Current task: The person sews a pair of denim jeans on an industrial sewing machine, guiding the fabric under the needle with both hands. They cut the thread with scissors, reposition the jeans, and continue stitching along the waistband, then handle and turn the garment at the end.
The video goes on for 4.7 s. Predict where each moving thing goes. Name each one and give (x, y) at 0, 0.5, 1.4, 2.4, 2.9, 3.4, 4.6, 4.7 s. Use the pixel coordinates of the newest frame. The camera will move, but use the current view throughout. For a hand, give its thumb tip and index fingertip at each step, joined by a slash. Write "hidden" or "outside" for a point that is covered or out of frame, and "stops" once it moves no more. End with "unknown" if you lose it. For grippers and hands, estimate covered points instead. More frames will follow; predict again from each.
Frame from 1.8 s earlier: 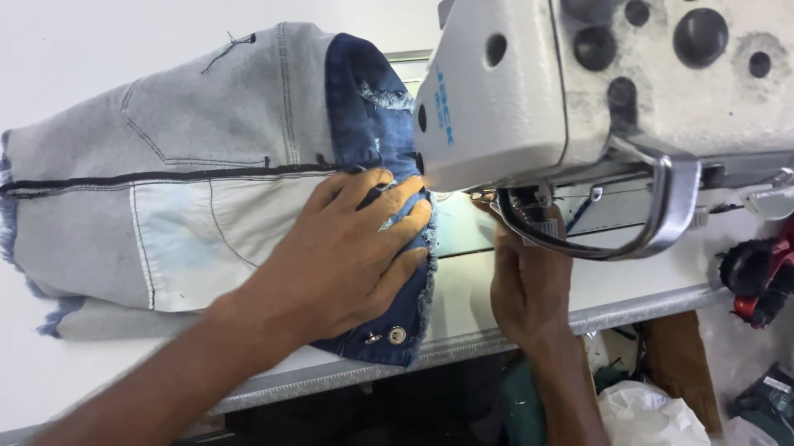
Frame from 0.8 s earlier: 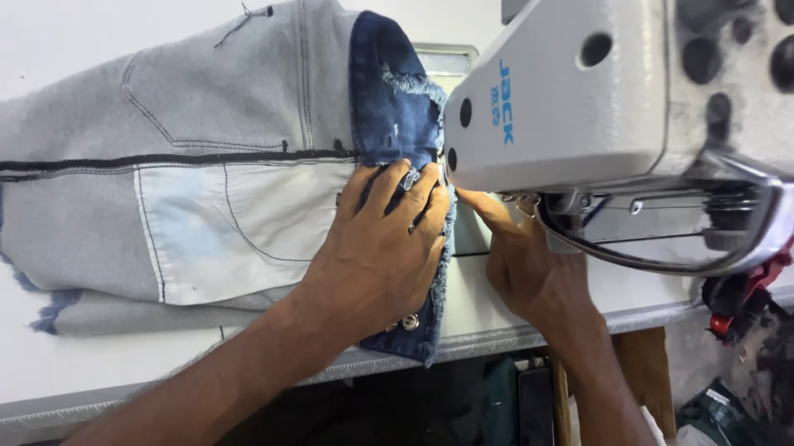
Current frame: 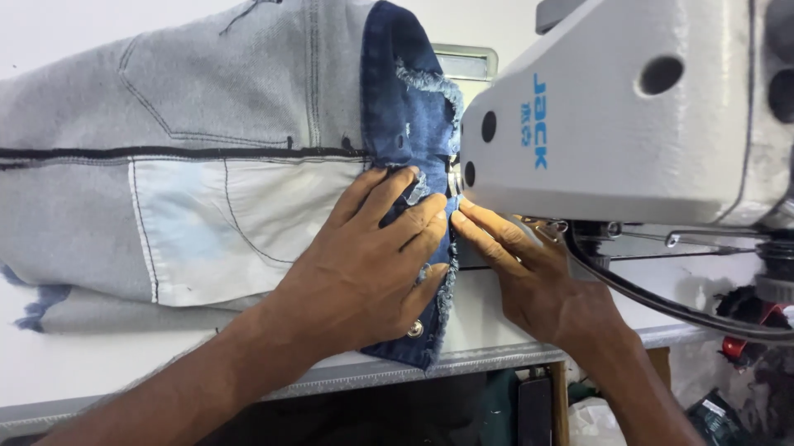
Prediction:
frayed denim shorts: (236, 173) (232, 170) (226, 170) (234, 176) (235, 161) (234, 154) (256, 138) (256, 136)
left hand: (441, 276)/(438, 222) (438, 271)/(435, 216) (429, 276)/(429, 232) (429, 274)/(430, 236) (434, 273)/(446, 220) (436, 272)/(446, 229) (438, 268)/(457, 229) (438, 269)/(457, 227)
right hand: (511, 266)/(457, 219) (519, 256)/(462, 213) (504, 284)/(450, 241) (510, 274)/(447, 241) (502, 268)/(452, 237) (503, 277)/(454, 237) (499, 279)/(483, 235) (524, 279)/(511, 240)

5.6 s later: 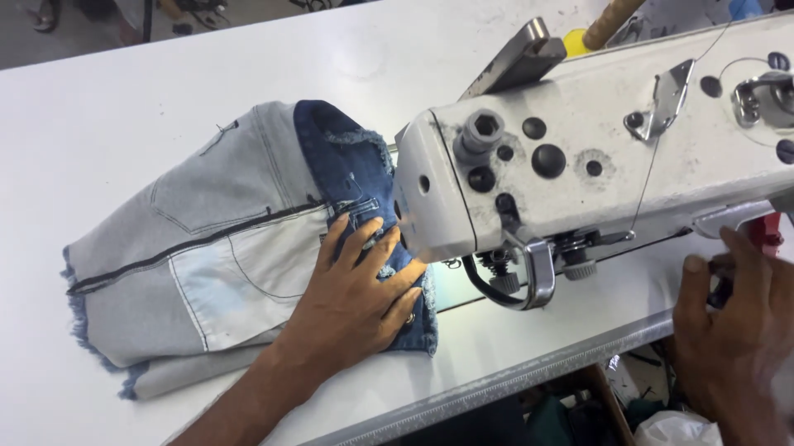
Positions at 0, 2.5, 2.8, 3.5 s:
frayed denim shorts: (254, 254) (162, 414) (157, 420) (194, 415)
red scissors with black wrapped handles: (762, 238) (463, 376) (583, 329) (744, 231)
left hand: (416, 298)/(421, 262) outside/(330, 406) (320, 444)/(298, 406) outside/(298, 419)
right hand: (695, 272)/(720, 257) (492, 445)/(493, 439) (703, 354)/(699, 350) (710, 259)/(733, 239)

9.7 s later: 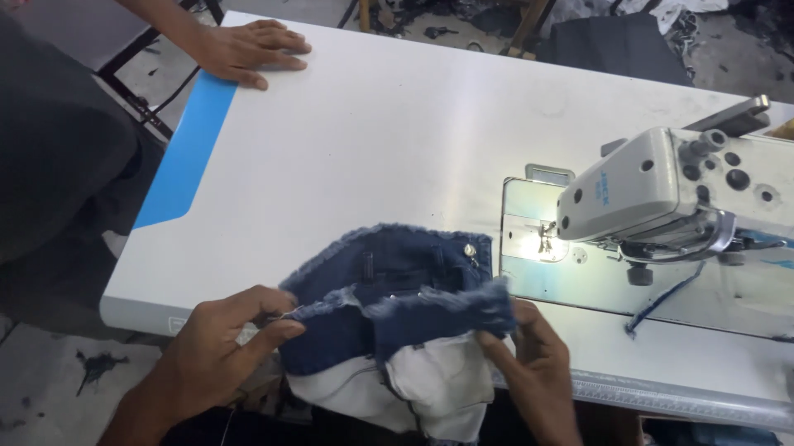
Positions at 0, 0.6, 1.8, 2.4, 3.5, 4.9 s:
frayed denim shorts: (397, 328) (384, 344) (386, 333) (397, 330) (385, 344) (394, 349)
left hand: (298, 327)/(293, 320) (358, 315)/(336, 299) (361, 368)/(373, 357) (374, 399)/(380, 390) (366, 402)/(371, 395) (387, 409)/(375, 392)
right hand: (483, 340)/(496, 326) (472, 356)/(489, 342) (438, 346)/(426, 344) (418, 382)/(426, 360) (400, 412)/(401, 401) (409, 418)/(409, 396)

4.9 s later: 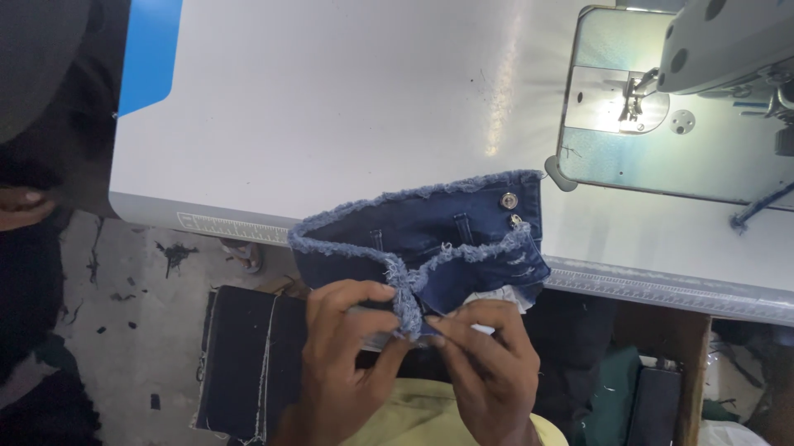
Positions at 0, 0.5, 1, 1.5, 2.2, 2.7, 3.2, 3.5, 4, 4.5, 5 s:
frayed denim shorts: (422, 260) (426, 259) (427, 254) (425, 250) (439, 254) (439, 253) (435, 256) (437, 256) (437, 251) (444, 246) (446, 244)
left hand: (410, 330)/(394, 314) (391, 346)/(401, 316) (403, 356)/(406, 342) (406, 348)/(408, 339) (400, 362)/(429, 357) (421, 352)/(437, 336) (427, 362)/(434, 340) (424, 346)/(427, 326) (428, 328)/(443, 292) (415, 318)/(424, 298) (419, 342)/(435, 319)
right hand: (438, 337)/(439, 315) (426, 351)/(428, 339) (427, 359)/(435, 343) (466, 336)/(470, 308) (488, 325)/(481, 316) (457, 341)/(452, 311) (448, 350)/(439, 330) (457, 339)/(453, 329) (459, 335)/(450, 323) (473, 333)/(459, 317) (462, 352)/(472, 334)

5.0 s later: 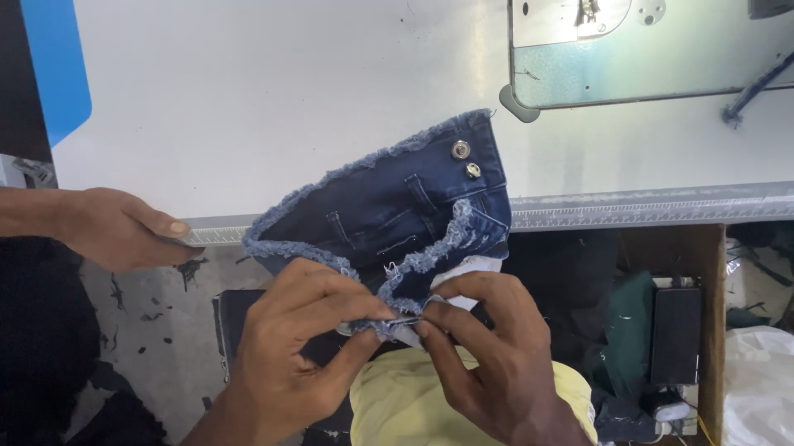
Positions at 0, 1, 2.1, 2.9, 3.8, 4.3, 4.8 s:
frayed denim shorts: (385, 225) (390, 251) (196, 191) (352, 49) (337, 64) (324, 66) (319, 94)
left hand: (372, 336)/(380, 310) (427, 346)/(436, 309) unknown
right hand: (426, 334)/(430, 314) (480, 350)/(486, 324) (373, 284)/(371, 266) (582, 121)/(603, 110) (585, 145)/(586, 93) (633, 134)/(582, 91) (721, 169)/(714, 132)

